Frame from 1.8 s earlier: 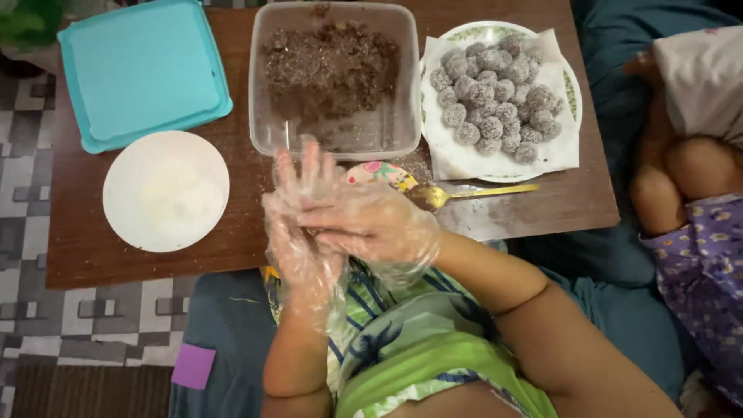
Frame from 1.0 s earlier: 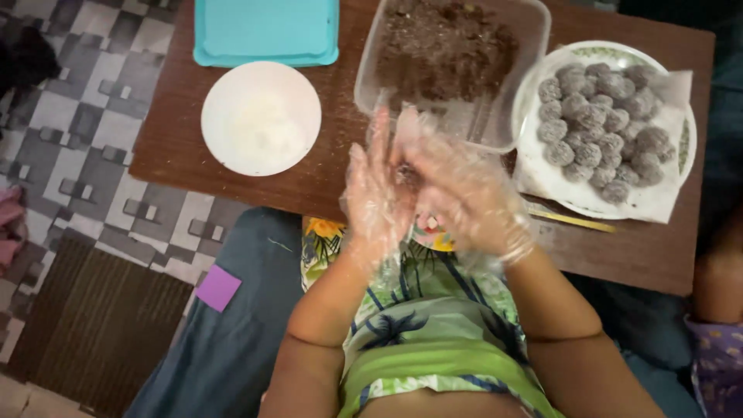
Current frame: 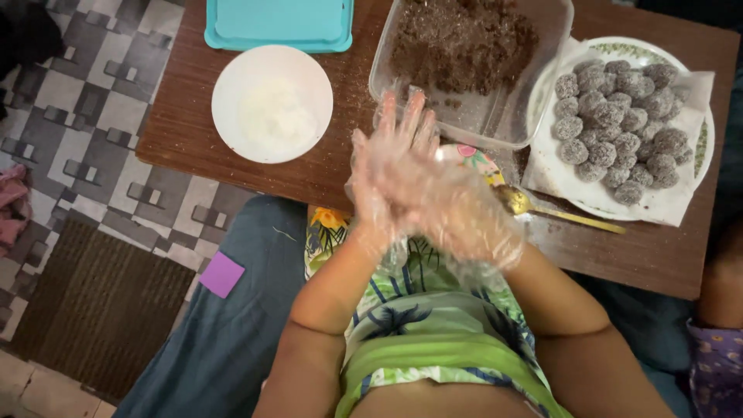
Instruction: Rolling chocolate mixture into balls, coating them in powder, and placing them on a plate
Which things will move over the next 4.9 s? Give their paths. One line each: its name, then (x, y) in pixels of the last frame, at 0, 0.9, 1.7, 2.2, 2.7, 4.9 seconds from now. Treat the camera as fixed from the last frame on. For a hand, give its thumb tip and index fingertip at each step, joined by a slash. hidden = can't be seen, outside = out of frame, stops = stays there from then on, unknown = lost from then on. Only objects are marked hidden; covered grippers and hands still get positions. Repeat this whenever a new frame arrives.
small chocolate ball: hidden hidden hidden (420, 94) (262, 106) (263, 113)
left hand: (355, 112)/(388, 92) (358, 131)/(384, 102) (331, 143)/(330, 93) (232, 179)/(204, 150) (200, 140)/(180, 113) (193, 146)/(181, 112)
right hand: (410, 217)/(388, 171) (404, 208)/(382, 180) (556, 144)/(544, 117) (438, 100)/(421, 81) (305, 101)/(272, 89) (279, 124)/(254, 115)

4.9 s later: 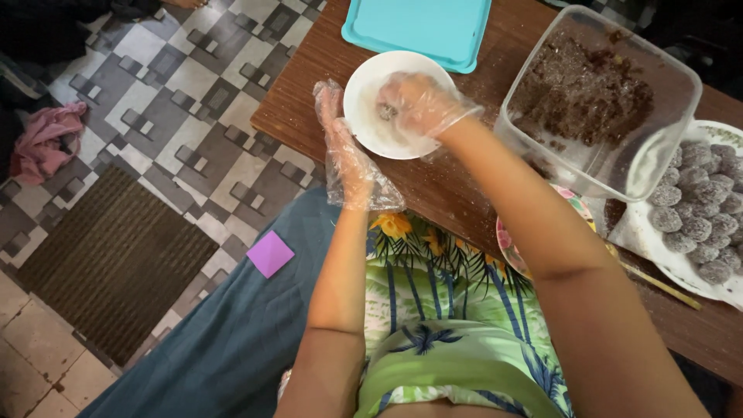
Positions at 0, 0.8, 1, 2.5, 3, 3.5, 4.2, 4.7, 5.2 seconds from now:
right hand: (400, 124)/(376, 110) (405, 103)/(403, 100) (416, 98)/(407, 106) (383, 105)/(385, 99) (404, 101)/(399, 109) (386, 111)/(384, 108) (388, 105)/(389, 102) (399, 108)/(386, 98) (396, 95)/(379, 84)

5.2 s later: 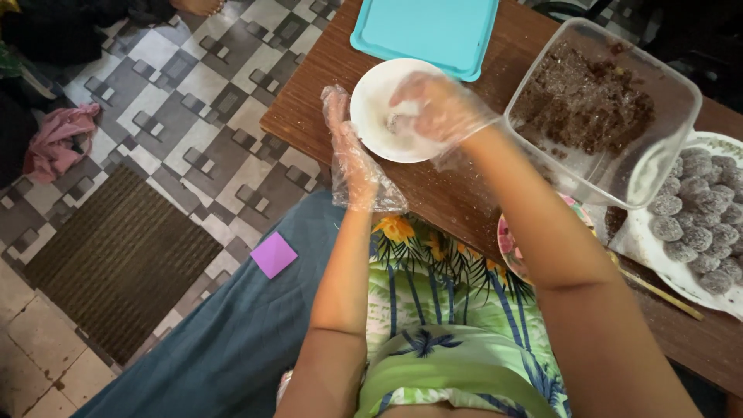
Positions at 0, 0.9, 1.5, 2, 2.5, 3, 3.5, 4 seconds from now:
right hand: (401, 100)/(384, 90) (396, 124)/(382, 114) (395, 111)/(385, 101) (407, 113)/(392, 114) (418, 110)/(393, 112) (394, 121)/(388, 105) (406, 104)/(403, 102) (403, 123)/(397, 124)

